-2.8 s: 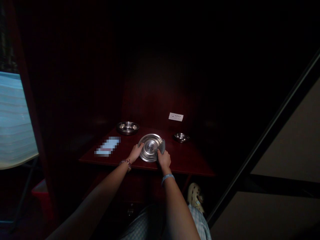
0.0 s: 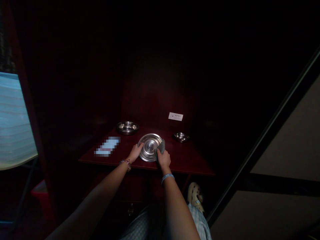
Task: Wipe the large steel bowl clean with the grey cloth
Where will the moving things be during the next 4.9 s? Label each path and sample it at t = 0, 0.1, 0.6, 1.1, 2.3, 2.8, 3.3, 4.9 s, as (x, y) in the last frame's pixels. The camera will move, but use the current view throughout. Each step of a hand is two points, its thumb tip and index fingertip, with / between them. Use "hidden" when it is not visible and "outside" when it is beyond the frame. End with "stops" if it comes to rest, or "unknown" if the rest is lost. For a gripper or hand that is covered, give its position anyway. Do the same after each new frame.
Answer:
left hand: (144, 142)/(145, 144) (144, 142)/(145, 145) (144, 143)/(145, 145) (144, 142)/(145, 144) (145, 144)/(146, 146) (150, 149)/(149, 142) (148, 151)/(150, 148) (149, 148)/(147, 142)

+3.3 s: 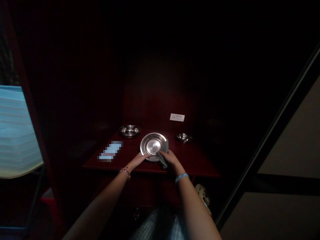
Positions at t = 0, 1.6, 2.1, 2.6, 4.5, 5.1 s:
left hand: (151, 154)/(153, 151) (151, 151)/(149, 145) stops

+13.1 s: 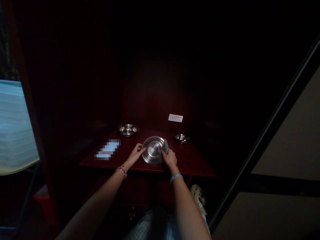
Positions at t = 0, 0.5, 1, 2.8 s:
large steel bowl: (154, 150) (154, 150) (154, 150) (149, 142)
left hand: (145, 148)/(144, 147) (147, 151)/(146, 149) (148, 153)/(147, 146) (151, 155)/(152, 150)
right hand: (163, 150)/(164, 150) (163, 151)/(165, 150) (163, 150)/(164, 150) (157, 148)/(157, 145)

